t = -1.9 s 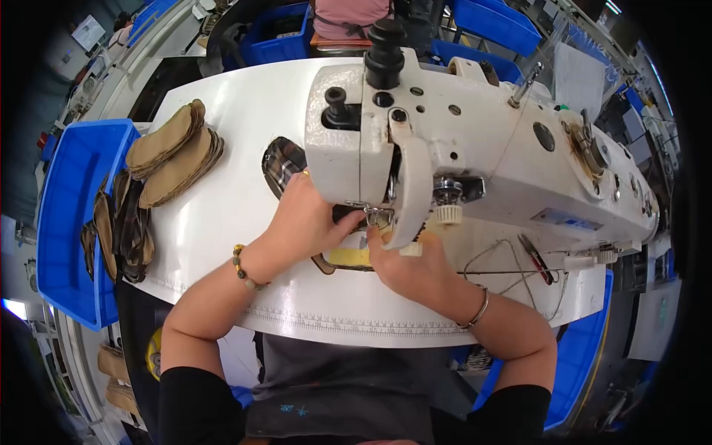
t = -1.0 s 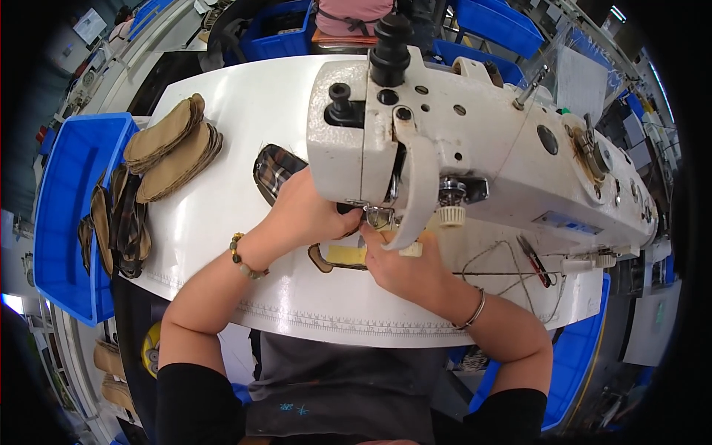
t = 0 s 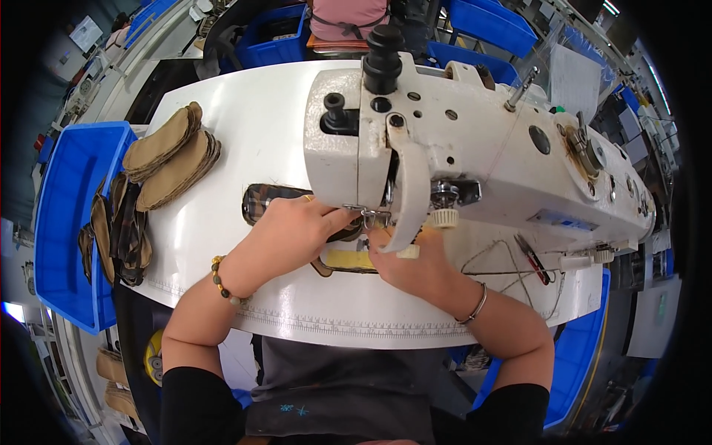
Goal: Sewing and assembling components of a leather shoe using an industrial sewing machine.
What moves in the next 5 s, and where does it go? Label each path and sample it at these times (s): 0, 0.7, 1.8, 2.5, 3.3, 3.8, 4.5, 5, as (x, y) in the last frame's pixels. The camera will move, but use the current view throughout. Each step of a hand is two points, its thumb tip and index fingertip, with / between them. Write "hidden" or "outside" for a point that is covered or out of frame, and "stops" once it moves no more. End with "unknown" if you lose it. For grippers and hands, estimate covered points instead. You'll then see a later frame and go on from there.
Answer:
plaid shoe upper with tan sole: (291, 205) (316, 239) (284, 223) (298, 232) (292, 224) (290, 223) (295, 230) (303, 265)
left hand: (325, 240)/(348, 214) (338, 236)/(345, 224) (346, 243)/(358, 229) (335, 248)/(350, 236) (330, 238)/(353, 225) (335, 249)/(357, 232) (335, 237)/(354, 221) (337, 235)/(344, 225)
right hand: (380, 244)/(372, 233) (364, 271)/(361, 261) (364, 274)/(360, 261) (367, 268)/(367, 260) (368, 269)/(369, 266) (369, 270)/(369, 268) (367, 264)/(368, 254) (374, 263)/(367, 252)

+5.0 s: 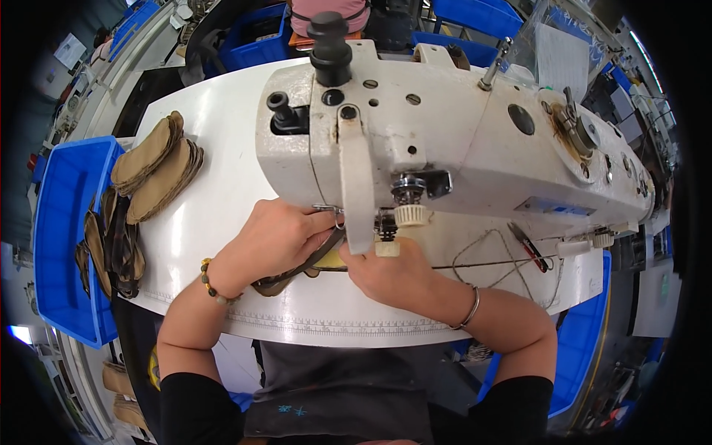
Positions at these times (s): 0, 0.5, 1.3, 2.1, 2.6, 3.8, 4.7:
plaid shoe upper with tan sole: (291, 267) (299, 276) (303, 282) (304, 282) (299, 266) (321, 281) (326, 267)
left hand: (323, 235)/(329, 224) (326, 238)/(325, 234) (318, 237)/(329, 229) (315, 241)/(334, 232) (294, 228)/(314, 218) (331, 258)/(344, 240) (331, 267)/(342, 245)
right hand: (364, 260)/(355, 249) (357, 262)/(342, 247) (352, 265)/(338, 246) (355, 267)/(339, 249) (354, 265)/(338, 242) (352, 271)/(355, 267) (359, 294)/(358, 287)

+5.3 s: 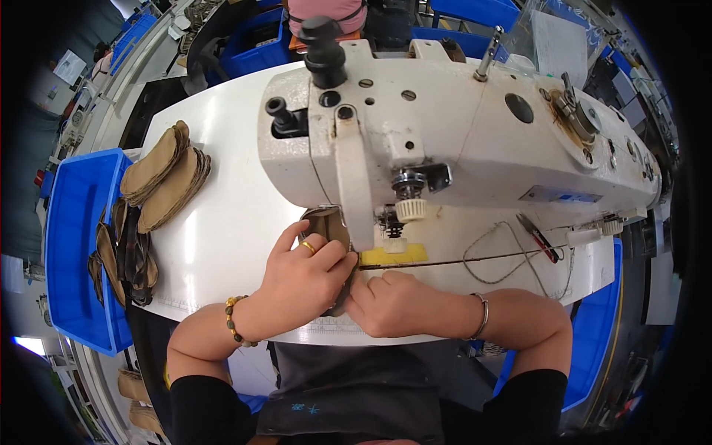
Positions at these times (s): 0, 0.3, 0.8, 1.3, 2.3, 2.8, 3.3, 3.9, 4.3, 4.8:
plaid shoe upper with tan sole: (329, 245) (332, 246) (339, 241) (330, 225) (330, 220) (332, 221) (332, 222) (309, 204) (303, 203) (287, 198)
left hand: (337, 271)/(352, 256) (337, 276)/(352, 259) (343, 254)/(357, 238) (337, 257)/(343, 248) (330, 251)/(344, 231) (331, 246)/(343, 232) (335, 247)/(351, 235) (340, 239)/(346, 228) (336, 233)/(338, 221) (337, 233)/(349, 223)
right hand: (364, 299)/(368, 291) (366, 307)/(371, 298) (366, 289)/(368, 277) (371, 288)/(367, 274) (374, 268)/(362, 251) (369, 268)/(358, 249) (369, 279)/(363, 264) (368, 262)/(356, 244) (376, 260)/(362, 246) (368, 260)/(355, 242)

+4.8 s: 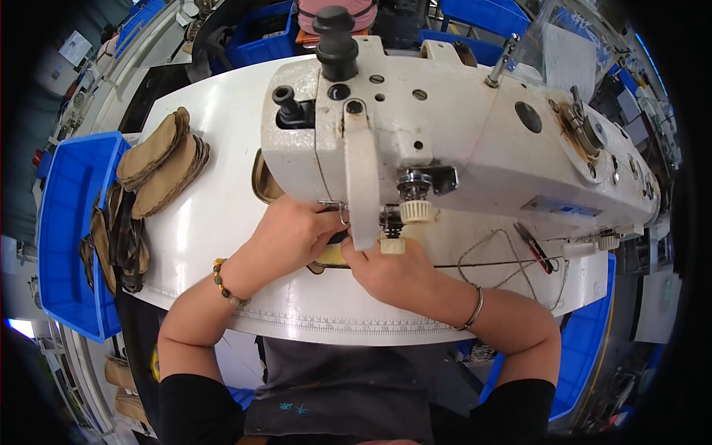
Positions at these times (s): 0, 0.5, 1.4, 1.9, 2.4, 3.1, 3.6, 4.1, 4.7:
plaid shoe upper with tan sole: (284, 191) (274, 195) (277, 189) (280, 187) (279, 189) (276, 193) (273, 193) (272, 195) (274, 209)
left hand: (332, 230)/(345, 221) (337, 227)/(341, 220) (323, 234)/(333, 217) (320, 234)/(332, 218) (324, 237)/(337, 221) (326, 237)/(333, 224) (324, 234)/(330, 223) (326, 227)/(333, 213) (303, 246)/(314, 232)
right hand: (362, 259)/(349, 240) (368, 253)/(365, 247) (354, 236)/(369, 240) (369, 252)/(362, 244) (361, 240)/(368, 241) (369, 251)/(369, 245) (373, 255)/(371, 249) (371, 254)/(360, 234) (372, 262)/(375, 253)

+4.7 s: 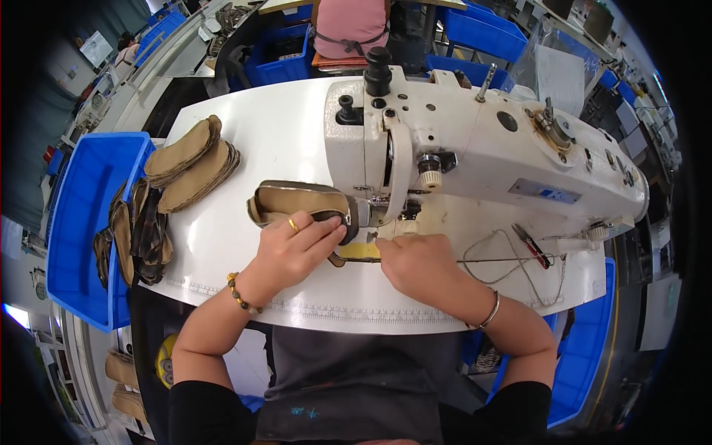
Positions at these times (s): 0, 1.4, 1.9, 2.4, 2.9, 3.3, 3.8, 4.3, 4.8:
tan oval sole piece: (197, 179) (197, 179) (197, 179) (194, 179) (283, 255) (318, 248) stops
plaid shoe upper with tan lining: (121, 239) (121, 239) (121, 239) (121, 239) (121, 239) (126, 232) (90, 259) (247, 334) (353, 350)
left hand: (326, 242)/(338, 228) (198, 150)/(197, 145) (200, 143)/(191, 140) (218, 168)/(215, 167) (312, 256)/(308, 248) (119, 211)/(111, 207) (66, 252)/(67, 241) (206, 321)/(227, 312) (337, 358)/(335, 355)
right hand: (386, 260)/(389, 252) (452, 285)/(455, 275) (441, 281)/(444, 272) (441, 280)/(443, 271) (341, 314)/(340, 271) (358, 311)/(363, 265) (356, 306)/(360, 267) (308, 353)/(308, 345) (365, 346)/(369, 328)

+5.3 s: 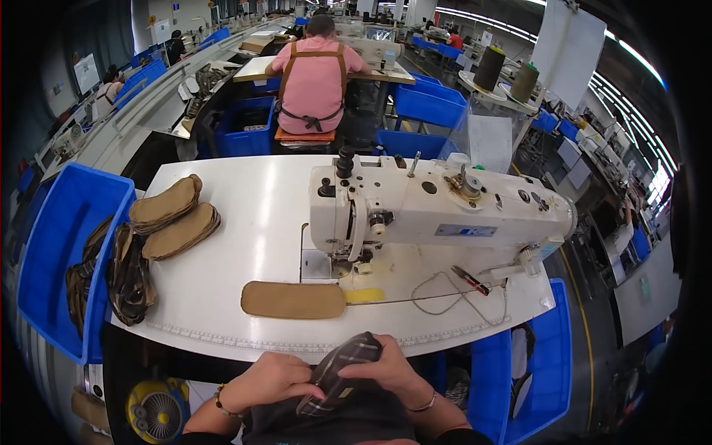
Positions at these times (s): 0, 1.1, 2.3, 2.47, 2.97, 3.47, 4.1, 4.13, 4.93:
tan oval sole piece: (294, 300) (294, 300) (294, 300) (294, 300) (294, 300) (294, 300) (293, 300) (291, 297) (273, 285)
plaid shoe upper with tan lining: (339, 374) (337, 385) (332, 387) (337, 385) (331, 390) (322, 385) (271, 363) (278, 355) (283, 292)
left hand: (324, 397)/(295, 386) (328, 360)/(328, 354) (323, 378)/(321, 381) (335, 385)/(328, 379) (335, 384)/(340, 379) (298, 364)/(310, 369) (295, 334)/(283, 339) (302, 325)/(287, 331) (319, 270)/(322, 261)
right hand: (344, 373)/(342, 355) (330, 391)/(337, 365) (327, 395)/(337, 388) (338, 380)/(348, 377) (342, 355)/(345, 368) (335, 375)/(339, 378) (335, 339)/(329, 307) (332, 336)/(325, 302) (326, 320)/(322, 302)

